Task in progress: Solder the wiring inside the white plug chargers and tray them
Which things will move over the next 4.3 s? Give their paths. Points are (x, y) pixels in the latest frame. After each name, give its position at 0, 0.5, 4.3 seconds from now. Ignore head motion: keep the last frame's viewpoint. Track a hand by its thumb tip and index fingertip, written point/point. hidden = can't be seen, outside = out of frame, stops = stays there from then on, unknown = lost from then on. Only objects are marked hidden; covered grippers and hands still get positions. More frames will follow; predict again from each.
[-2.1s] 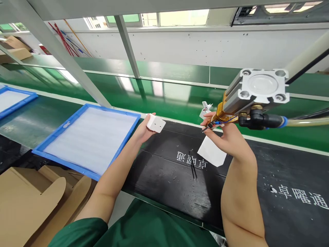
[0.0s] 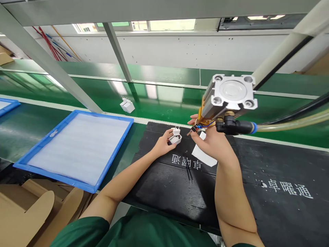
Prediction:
gold and silver pneumatic dispenser tool: (218, 106) (218, 113) hidden
white plug charger: (175, 137) (172, 136) (165, 133)
left hand: (175, 144)/(177, 131) (178, 143)/(177, 134) (179, 138)/(177, 131)
right hand: (192, 131)/(188, 126) (176, 138)/(180, 122) unknown

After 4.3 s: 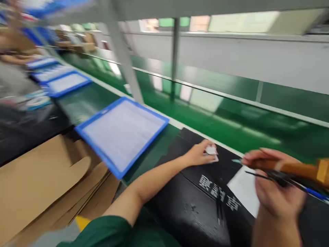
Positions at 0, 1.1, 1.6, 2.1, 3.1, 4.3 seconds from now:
white plug charger: (211, 152) (225, 158) (229, 160) (224, 161) (225, 161) (213, 143)
left hand: (219, 161)/(218, 151) (220, 162)/(220, 157) (220, 163)/(224, 156) (222, 164)/(221, 158) (221, 166)/(220, 158) (211, 124)/(215, 134)

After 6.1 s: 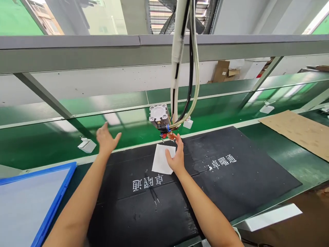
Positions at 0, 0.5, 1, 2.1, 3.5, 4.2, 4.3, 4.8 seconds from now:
gold and silver pneumatic dispenser tool: (161, 121) (152, 129) (158, 125) (128, 127) (116, 144) (104, 156) (106, 155) (111, 148)
white plug charger: (188, 123) (188, 123) hidden (110, 162) (114, 162) (118, 165) (118, 165) (105, 162)
right hand: (168, 148)/(178, 134) (173, 148)/(179, 136) (173, 148)/(179, 135) (114, 156)/(116, 137) (105, 166)/(110, 145) (100, 175)/(97, 152) (101, 174)/(99, 152) (108, 167)/(106, 147)

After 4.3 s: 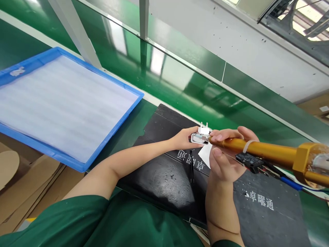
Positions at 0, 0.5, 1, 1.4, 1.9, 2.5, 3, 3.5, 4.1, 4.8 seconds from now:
gold and silver pneumatic dispenser tool: (307, 163) (306, 154) (318, 130) (310, 130) (310, 127) (310, 127) (309, 126) (303, 126) (283, 125) (250, 145)
white plug charger: (200, 137) (191, 124) (207, 122) (209, 124) (189, 126) (188, 126) (188, 130) (188, 129) (178, 113) (176, 116)
left hand: (205, 147)/(204, 135) (195, 132)/(196, 124) (209, 124)/(204, 117) (209, 122)/(204, 119) (186, 133)/(188, 124) (187, 126)/(192, 118) (189, 131)/(192, 124) (188, 133)/(190, 125) (179, 117)/(177, 107) unknown
right hand: (215, 147)/(242, 128) (241, 154)/(246, 126) (236, 133)/(248, 120) (236, 133)/(248, 118) (238, 134)/(249, 118) (237, 134)/(251, 119) (238, 133)/(248, 121) (241, 133)/(248, 121) (241, 135)/(235, 130) (253, 162)/(243, 157)

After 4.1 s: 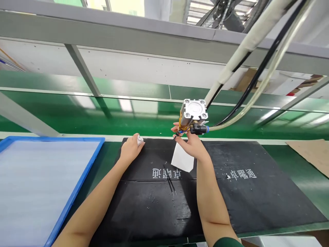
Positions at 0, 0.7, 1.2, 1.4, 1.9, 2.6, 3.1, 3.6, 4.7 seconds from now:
gold and silver pneumatic dispenser tool: (190, 118) (183, 139) (189, 133) (193, 125) (192, 119) (190, 125) (191, 125) (189, 126) (177, 137)
white plug charger: (209, 133) (209, 133) (178, 144) (166, 150) (158, 151) (154, 145) (155, 146) (154, 146) (156, 150)
right hand: (175, 135)/(171, 134) (191, 150)/(186, 150) (188, 147)/(181, 144) (183, 144)/(178, 143) (176, 145)/(169, 141) (159, 150)/(163, 128) (161, 142)/(163, 127) (158, 148)/(161, 128) (152, 154)/(152, 135)

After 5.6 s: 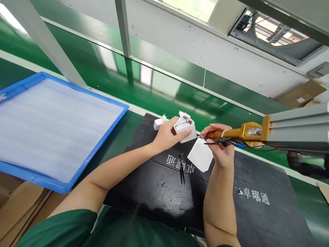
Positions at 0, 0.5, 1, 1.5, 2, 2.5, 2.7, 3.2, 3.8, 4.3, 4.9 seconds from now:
gold and silver pneumatic dispenser tool: (265, 132) (263, 131) (263, 128) (261, 128) (254, 123) (247, 122) (248, 121) (245, 120) (241, 122) (240, 121) (245, 122)
white plug charger: (160, 123) (160, 123) (160, 123) (160, 123) (160, 123) (160, 123) (160, 123) (160, 123) (158, 121) (164, 121) (160, 111)
white plug charger: (185, 128) (188, 134) (178, 136) (180, 136) (180, 139) (178, 138) (178, 138) (177, 139) (171, 128) (167, 128) (169, 118)
left hand: (190, 129)/(184, 126) (193, 134)/(186, 132) (180, 144)/(177, 136) (180, 139)/(185, 133) (184, 144)/(186, 138) (184, 143)/(182, 137) (184, 143)/(181, 138) (179, 144)/(179, 134) (174, 133)/(175, 123) (167, 132)/(166, 108) (162, 100)/(171, 105)
right hand: (206, 140)/(212, 127) (206, 139)/(213, 126) (208, 137)/(214, 125) (208, 137)/(213, 126) (211, 136)/(211, 126) (208, 136)/(210, 126) (209, 137)/(210, 127) (209, 136)/(210, 125) stops

